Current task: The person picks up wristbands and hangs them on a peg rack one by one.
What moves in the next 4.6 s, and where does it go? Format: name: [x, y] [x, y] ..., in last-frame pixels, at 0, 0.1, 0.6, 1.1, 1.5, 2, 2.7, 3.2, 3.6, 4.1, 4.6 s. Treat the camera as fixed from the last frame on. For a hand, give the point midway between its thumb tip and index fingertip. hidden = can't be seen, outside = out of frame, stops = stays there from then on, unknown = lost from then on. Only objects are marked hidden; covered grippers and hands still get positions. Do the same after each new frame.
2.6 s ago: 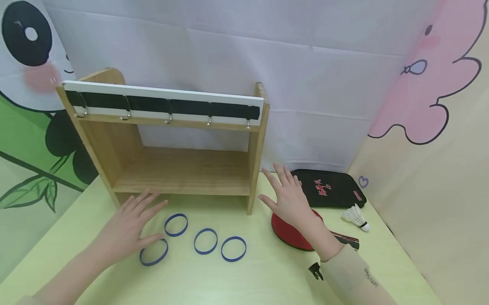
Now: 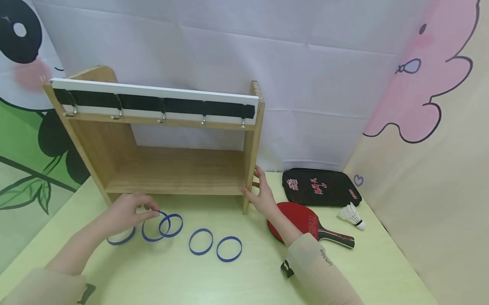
blue silicone wristband: [156, 226] [159, 222] [180, 192] [224, 159] [241, 133] [238, 137] stops
left hand: [153, 213] [156, 210] [173, 181] [204, 150] [219, 136] [218, 141] [205, 167] [183, 200] [165, 223] [161, 235] [162, 229]

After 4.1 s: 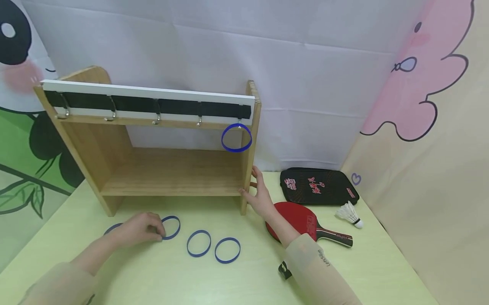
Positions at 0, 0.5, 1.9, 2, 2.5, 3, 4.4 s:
blue silicone wristband: [169, 228] [171, 224] [180, 184] [183, 177] [197, 140] [200, 134] [202, 136]
left hand: [158, 237] [159, 231] [170, 176] [171, 167] [177, 130] [182, 126] [155, 193]

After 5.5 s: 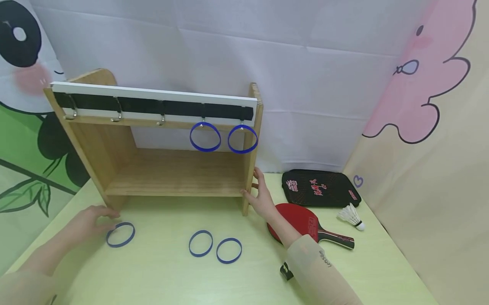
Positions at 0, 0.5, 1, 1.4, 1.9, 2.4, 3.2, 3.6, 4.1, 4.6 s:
blue silicone wristband: [120, 235] [118, 236] [121, 236] [125, 229] [135, 218] [142, 197] [155, 139] [158, 132] [161, 135] [163, 135]
left hand: [113, 222] [109, 226] [113, 224] [119, 217] [126, 205] [131, 187] [131, 127] [136, 122] [139, 127] [156, 151]

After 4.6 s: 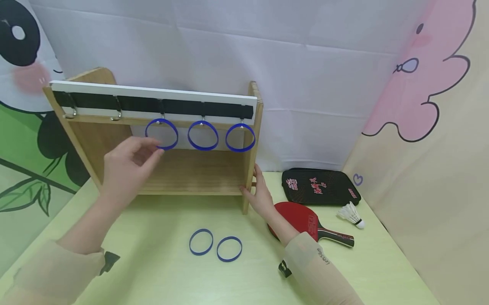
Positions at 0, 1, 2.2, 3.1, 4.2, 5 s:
blue silicone wristband: [201, 242] [201, 242] [199, 241] [182, 218] [131, 152] [113, 129]
left hand: [156, 150] [191, 230] [191, 228] [175, 208] [104, 143] [88, 128]

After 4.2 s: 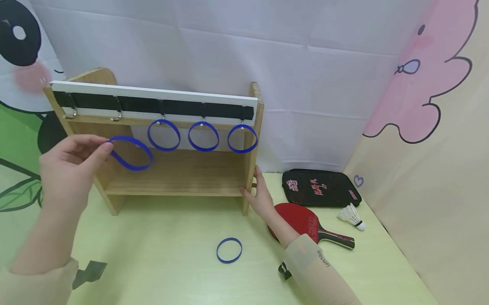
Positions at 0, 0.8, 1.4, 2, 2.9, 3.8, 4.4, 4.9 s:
blue silicone wristband: [131, 152] [113, 130] [122, 132] stops
blue silicone wristband: [229, 251] [229, 251] [229, 251] [229, 251] [229, 251] [230, 251] [231, 249] [223, 243]
left hand: [104, 143] [88, 129] [97, 142] [155, 180] [208, 231] [214, 250] [214, 248] [211, 241]

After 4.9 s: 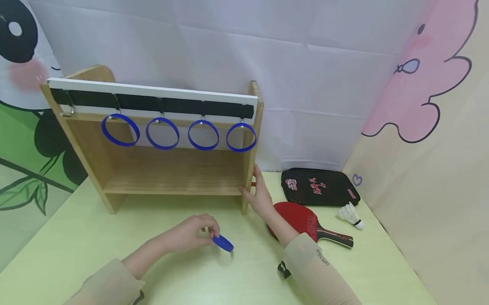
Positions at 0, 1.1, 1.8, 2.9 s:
blue silicone wristband: [222, 242] [192, 219] [152, 189] [69, 124]
left hand: [210, 241] [180, 215] [137, 180] [50, 106]

